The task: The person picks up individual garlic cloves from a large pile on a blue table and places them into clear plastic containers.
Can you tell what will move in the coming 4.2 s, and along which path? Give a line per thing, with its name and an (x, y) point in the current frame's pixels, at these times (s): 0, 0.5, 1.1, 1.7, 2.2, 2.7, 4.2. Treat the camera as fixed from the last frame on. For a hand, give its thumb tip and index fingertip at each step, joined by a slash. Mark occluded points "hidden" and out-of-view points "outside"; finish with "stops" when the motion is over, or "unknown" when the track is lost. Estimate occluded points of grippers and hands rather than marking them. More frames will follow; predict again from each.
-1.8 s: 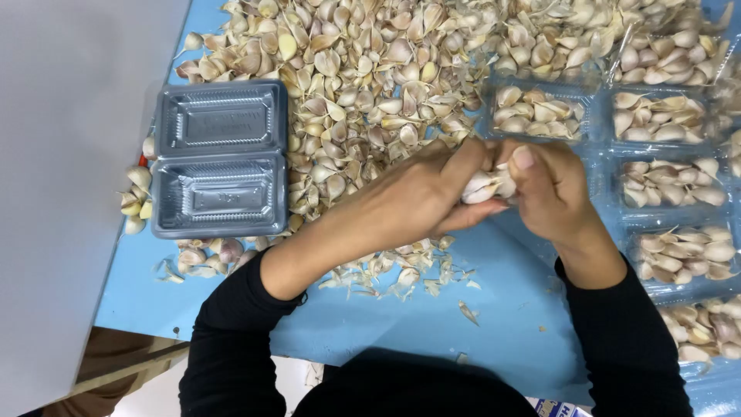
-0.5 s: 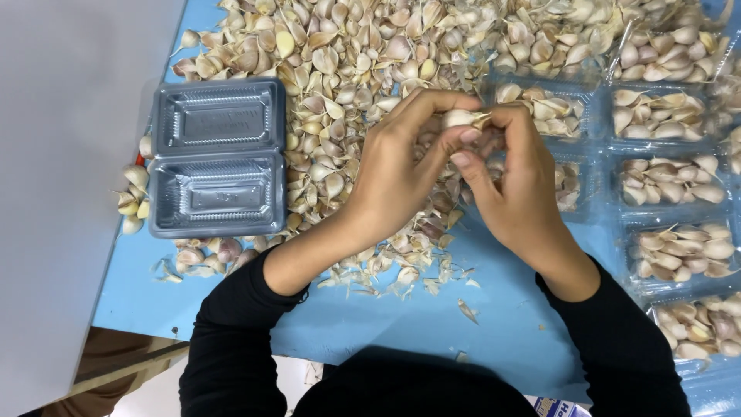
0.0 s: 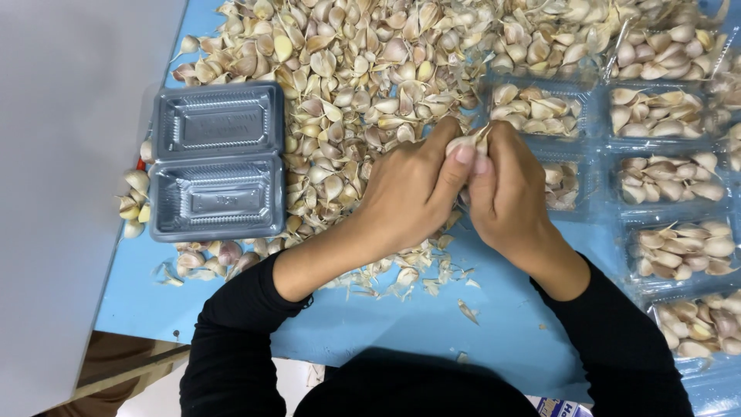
cream garlic clove with pointed tip: (478, 144) (484, 155) (458, 155) (467, 140) (454, 143) (467, 138) hidden
left hand: (467, 150)/(459, 149) (464, 150)/(466, 157) (442, 114)/(450, 137) (472, 155)/(455, 121) (466, 153)/(439, 137) (462, 141)/(439, 171) (442, 135)/(421, 148)
right hand: (483, 154)/(481, 160) (492, 154)/(479, 148) (451, 161)/(444, 154) (465, 152)/(457, 129) (454, 160)/(454, 167) (457, 163)/(448, 166) (446, 159)/(455, 104)

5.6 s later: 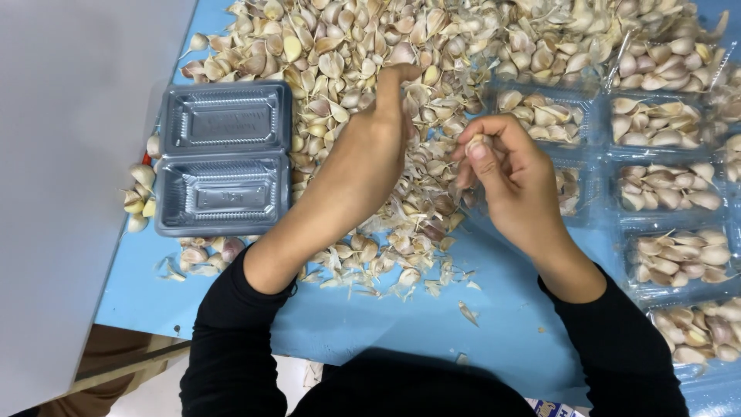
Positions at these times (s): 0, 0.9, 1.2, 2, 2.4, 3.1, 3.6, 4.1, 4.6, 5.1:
cream garlic clove with pointed tip: (477, 142) (479, 128) (473, 135) (470, 141) (486, 136) (495, 149) (481, 137) (508, 128) (586, 94) hidden
plump pale garlic clove: hidden hidden hidden (453, 149) (470, 140) (459, 143) (457, 136) (487, 132) (548, 95) hidden
left hand: (405, 124)/(412, 79) (431, 130)/(447, 82) (448, 133)/(455, 127) (460, 158)/(438, 143) (447, 152)/(447, 148) (463, 161)/(466, 125) (466, 158)/(456, 137) (486, 150)/(488, 121) (531, 100)/(537, 100) (552, 100)/(569, 87)
right hand: (472, 143)/(463, 142) (473, 146)/(470, 110) (473, 145)/(478, 125) (462, 146)/(465, 146) (486, 136)/(473, 130) (469, 145)/(471, 141) (475, 144)/(469, 125) (509, 136)/(496, 118) (582, 102)/(583, 86) (602, 117)/(592, 110)

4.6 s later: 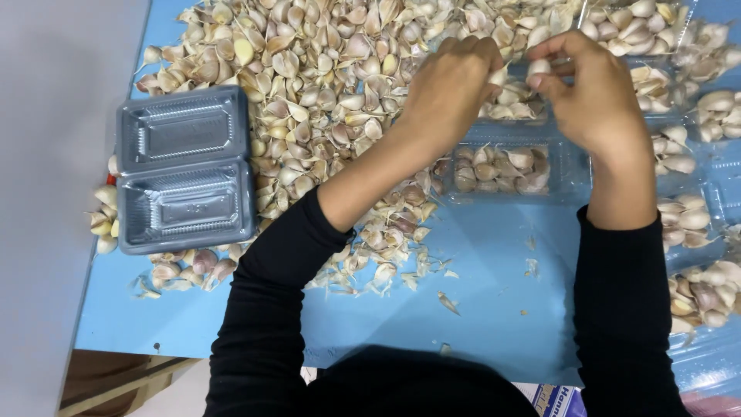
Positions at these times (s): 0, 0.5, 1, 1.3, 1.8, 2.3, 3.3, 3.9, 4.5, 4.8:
slender white garlic clove: hidden hidden hidden hidden hidden hidden (377, 162) (392, 149) (395, 180) (385, 199)
left hand: (483, 82)/(488, 82) (513, 80)/(528, 65) (501, 81)/(525, 57) (475, 90)/(501, 65) (350, 155)/(372, 116) (342, 164)/(347, 145) (322, 164)/(338, 149) (358, 157)/(373, 146) (347, 141)/(357, 119) (356, 139)/(371, 132)
right hand: (535, 78)/(534, 62) (563, 91)/(552, 85) (550, 89)/(548, 75) (540, 83)/(549, 62) (403, 170)/(390, 133) (374, 177)/(377, 167) (368, 173)/(362, 146) (388, 150)/(389, 165) (395, 197)/(378, 156) (381, 206)/(372, 207)

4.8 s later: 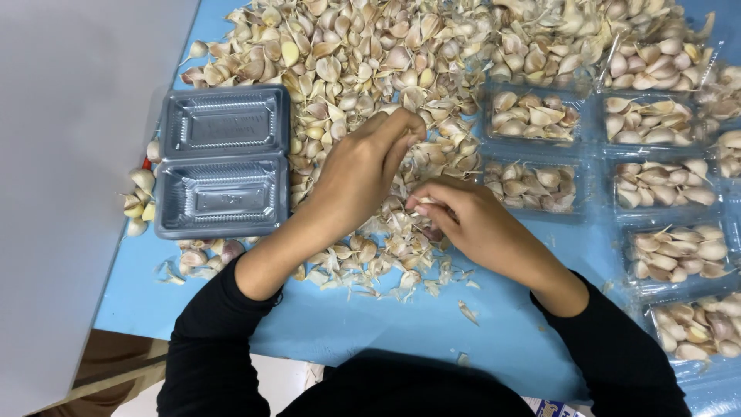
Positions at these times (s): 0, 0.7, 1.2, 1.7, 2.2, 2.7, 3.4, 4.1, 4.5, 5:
slender white garlic clove: (425, 203) (461, 165) (558, 116) (607, 100) (592, 104) hidden hidden hidden hidden hidden
tan garlic clove: (411, 132) (437, 124) (522, 124) (564, 110) hidden hidden hidden hidden hidden hidden
left hand: (409, 142)/(424, 136) (434, 137)/(454, 102) (520, 145)/(539, 110) (536, 119)/(570, 104) (553, 112)/(578, 89) (546, 105)/(564, 84) (549, 125)/(568, 121) (463, 131)/(484, 130) (397, 189)/(415, 183) (406, 182)/(418, 182)
right hand: (421, 209)/(411, 210) (459, 173)/(442, 159) (559, 121)/(547, 107) (601, 102)/(600, 92) (589, 107)/(595, 98) (608, 112)/(594, 109) (604, 127)/(592, 131) (547, 123)/(528, 124) (455, 218)/(452, 207) (448, 219)/(449, 203)

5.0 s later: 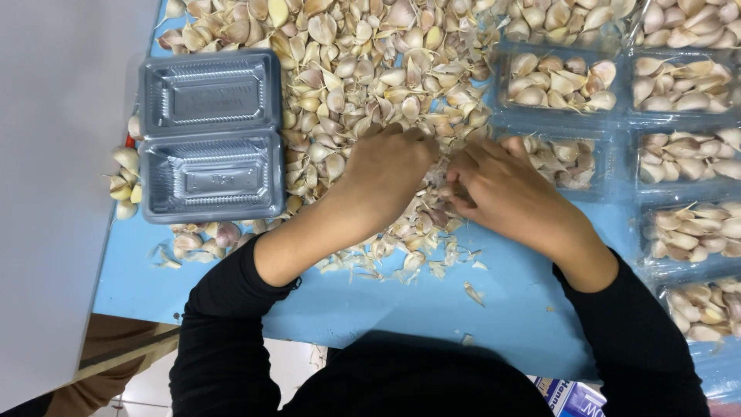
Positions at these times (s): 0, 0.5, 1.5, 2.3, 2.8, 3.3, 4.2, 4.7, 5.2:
brownish purple garlic clove: hidden (483, 128) (491, 122) (492, 153) (497, 151) (501, 124) (610, 73) hidden hidden
left hand: (411, 160)/(424, 160) (484, 161)/(462, 147) (471, 139)/(462, 120) (486, 162)/(469, 153) (465, 146)/(471, 150) (480, 116)/(487, 113) (581, 74)/(594, 59) (546, 79)/(588, 40) (536, 82)/(584, 48)
right hand: (457, 200)/(459, 183) (489, 141)/(499, 115) (488, 135)/(501, 112) (488, 169)/(511, 150) (508, 161)/(508, 128) (497, 139)/(510, 113) (631, 78)/(606, 67) (628, 82)/(616, 69) (618, 85)/(621, 69)

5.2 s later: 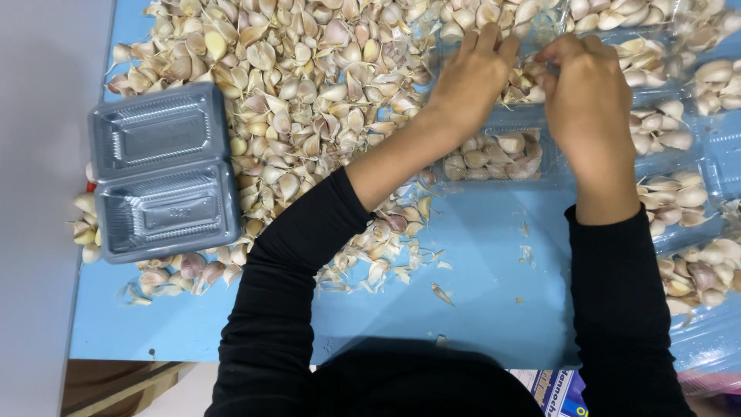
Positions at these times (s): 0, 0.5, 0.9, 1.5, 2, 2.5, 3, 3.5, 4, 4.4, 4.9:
small ivory garlic clove: hidden hidden hidden hidden hidden hidden hidden hidden (404, 142) (468, 77) (492, 64)
left hand: (471, 82)/(509, 45) (480, 84)/(495, 73) (472, 82)/(493, 66) (422, 68)/(448, 57) (367, 160)/(372, 170) (374, 152)/(376, 145) (368, 144)/(364, 138) (361, 148)/(370, 142) (366, 135)/(379, 124) (405, 110)/(441, 84) (464, 72)/(467, 62)
right hand: (544, 76)/(545, 61) (542, 79)/(532, 65) (527, 85)/(529, 66) (524, 79)/(517, 51) (413, 182)/(407, 175) (416, 181)/(407, 165) (404, 168)/(405, 161) (428, 151)/(413, 144) (409, 156)/(394, 135) (478, 81)/(469, 68) (509, 68)/(499, 53)

